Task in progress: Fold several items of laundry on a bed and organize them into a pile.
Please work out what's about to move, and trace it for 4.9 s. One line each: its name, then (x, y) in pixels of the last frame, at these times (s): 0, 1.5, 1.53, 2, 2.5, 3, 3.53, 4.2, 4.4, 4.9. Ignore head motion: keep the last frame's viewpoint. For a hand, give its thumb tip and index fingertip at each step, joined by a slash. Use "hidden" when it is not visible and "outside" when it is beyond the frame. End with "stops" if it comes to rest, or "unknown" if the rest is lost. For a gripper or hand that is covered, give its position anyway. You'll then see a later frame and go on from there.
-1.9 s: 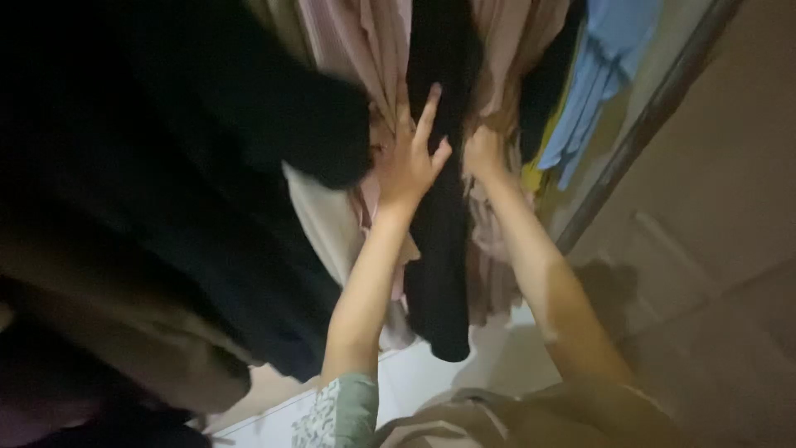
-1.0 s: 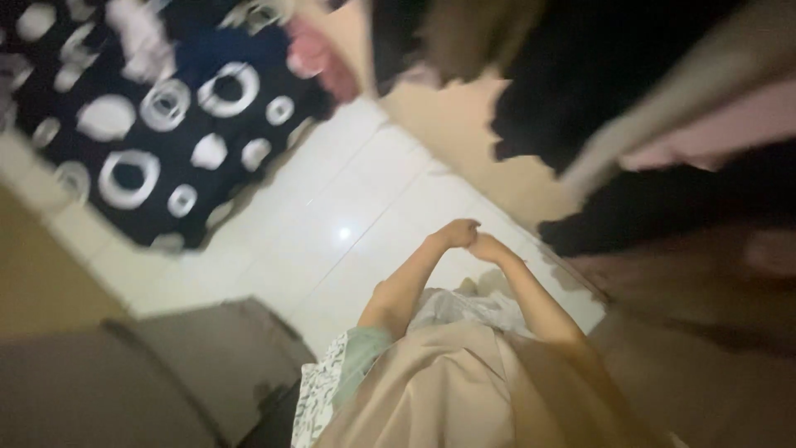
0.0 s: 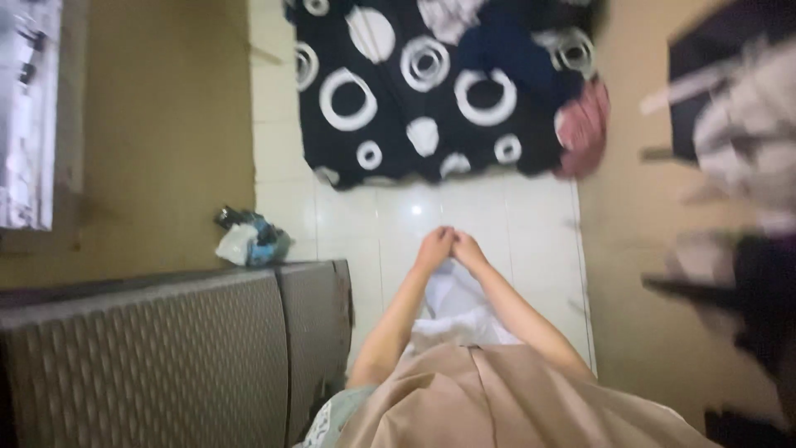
navy blue scarf: (512, 60) (501, 52) (497, 48) (483, 48) outside outside outside outside outside outside
left hand: (451, 219)/(452, 220) (481, 80)/(479, 89) (479, 76)/(478, 88) (460, 44)/(461, 51) outside outside outside outside outside outside
right hand: (445, 231)/(441, 230) (508, 63)/(512, 71) (504, 64)/(507, 72) (484, 89)/(481, 89) outside outside outside outside outside outside

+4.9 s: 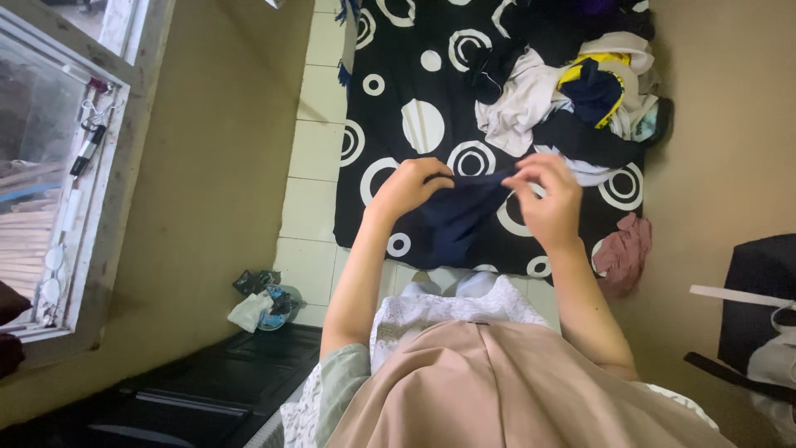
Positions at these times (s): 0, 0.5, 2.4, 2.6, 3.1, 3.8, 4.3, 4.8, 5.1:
navy blue scarf: (455, 217) (452, 237) (481, 197) (452, 230) (434, 228) (447, 230) (443, 237) (446, 182) (431, 171)
left hand: (450, 183)/(449, 174) (451, 192)/(471, 176) (344, 201)/(360, 175) (423, 199)/(452, 186) (430, 211)/(425, 185) (403, 203)/(406, 198) (463, 178)/(466, 164) (366, 124)/(382, 103) (246, 100)/(249, 105)
right hand: (509, 178)/(518, 179) (456, 202)/(471, 161) (649, 70)/(647, 75) (501, 144)/(496, 130) (472, 188)/(476, 174) (501, 159)/(490, 145) (472, 169)/(495, 127) (528, 145)/(522, 129) (595, 147)/(592, 129)

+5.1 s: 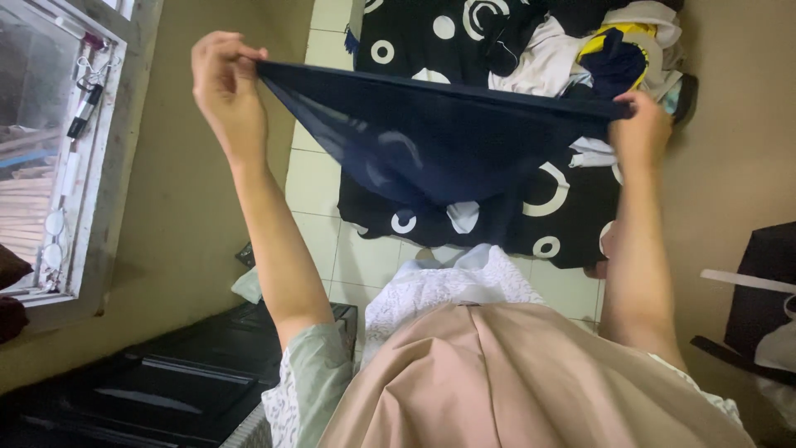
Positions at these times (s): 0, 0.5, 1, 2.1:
navy blue scarf: (448, 137) (466, 173) (471, 197) (482, 190)
left hand: (256, 48)/(259, 53) (458, 129)/(460, 106) (472, 154)/(464, 141) (471, 175)/(462, 160)
right hand: (621, 118)/(619, 98) (506, 140)/(520, 96) (494, 138)/(496, 128) (513, 150)/(524, 139)

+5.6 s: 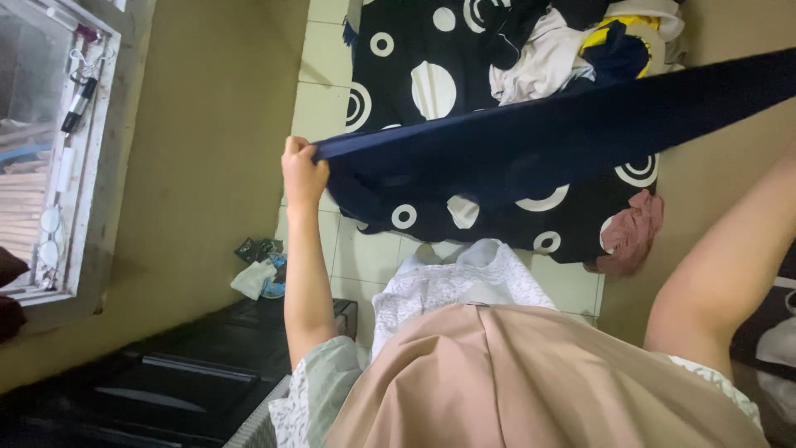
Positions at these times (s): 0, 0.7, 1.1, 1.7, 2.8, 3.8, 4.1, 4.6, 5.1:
navy blue scarf: (522, 149) (410, 175) (448, 184) (455, 159) (469, 160) (482, 165) (486, 171) (470, 199) (466, 193)
left hand: (319, 154)/(318, 149) (471, 176)/(465, 162) (418, 136)/(412, 134) (407, 134)/(408, 133) (381, 142)/(379, 137) (393, 156)/(392, 150) (402, 170)/(404, 166) (482, 184)/(470, 148) (453, 166)/(449, 154)
right hand: (761, 93)/(772, 76) (486, 177)/(472, 152) (500, 174)/(507, 156) (520, 163)/(531, 152) (558, 132)/(572, 133) (594, 122)/(609, 124) (598, 113)/(599, 101) (504, 159)/(500, 148) (496, 155)/(505, 146)

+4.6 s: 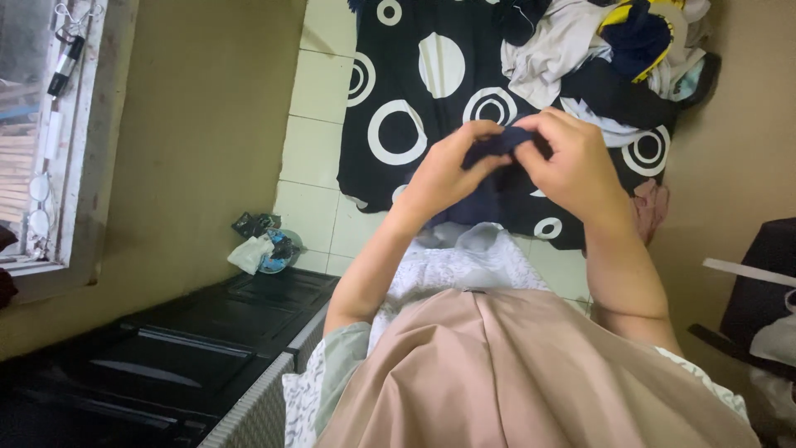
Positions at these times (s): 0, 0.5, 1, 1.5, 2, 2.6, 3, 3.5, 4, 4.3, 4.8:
navy blue scarf: (488, 180) (483, 174) (491, 166) (491, 161) (490, 153) (480, 135) (493, 157) (496, 184) (492, 179) (487, 160) (495, 148)
left hand: (501, 165)/(491, 126) (471, 145)/(468, 132) (459, 146)/(471, 135) (459, 141)/(462, 121) (434, 129)/(432, 120) (368, 111)/(370, 102) (414, 141)/(425, 134) (505, 164)/(493, 143) (470, 157)/(472, 149) (426, 128)/(428, 120) (390, 137)/(385, 132)
right hand: (527, 139)/(524, 127) (519, 134)/(529, 125) (519, 129)/(528, 115) (518, 137)/(528, 124) (561, 117)/(577, 117) (575, 114)/(587, 121) (560, 115)/(575, 120) (523, 148)/(532, 140) (532, 143)/(542, 140) (548, 136)/(559, 136) (593, 110)/(599, 118)

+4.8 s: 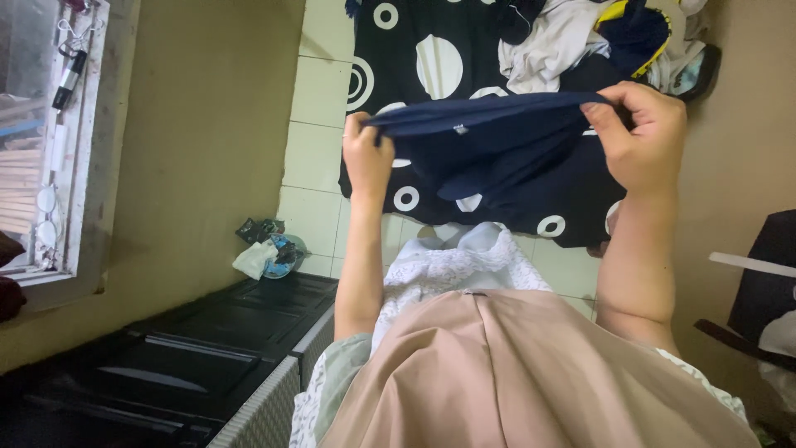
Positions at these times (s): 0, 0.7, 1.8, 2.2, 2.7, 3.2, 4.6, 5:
navy blue scarf: (491, 144) (501, 127) (493, 140) (460, 176) (456, 175) (462, 185) (462, 180) (464, 188)
left hand: (387, 137)/(383, 132) (341, 115)/(342, 111) (370, 120)/(367, 109) (405, 125)/(413, 109) (452, 121)/(447, 111) (471, 127)/(477, 120) (483, 152)/(480, 135) (476, 157)/(478, 144)
right hand: (588, 103)/(594, 111) (657, 78)/(653, 89) (622, 84)/(624, 92) (543, 145)/(543, 129) (511, 139)/(508, 129) (490, 141)/(486, 132) (480, 152)/(485, 136) (486, 155)/(481, 148)

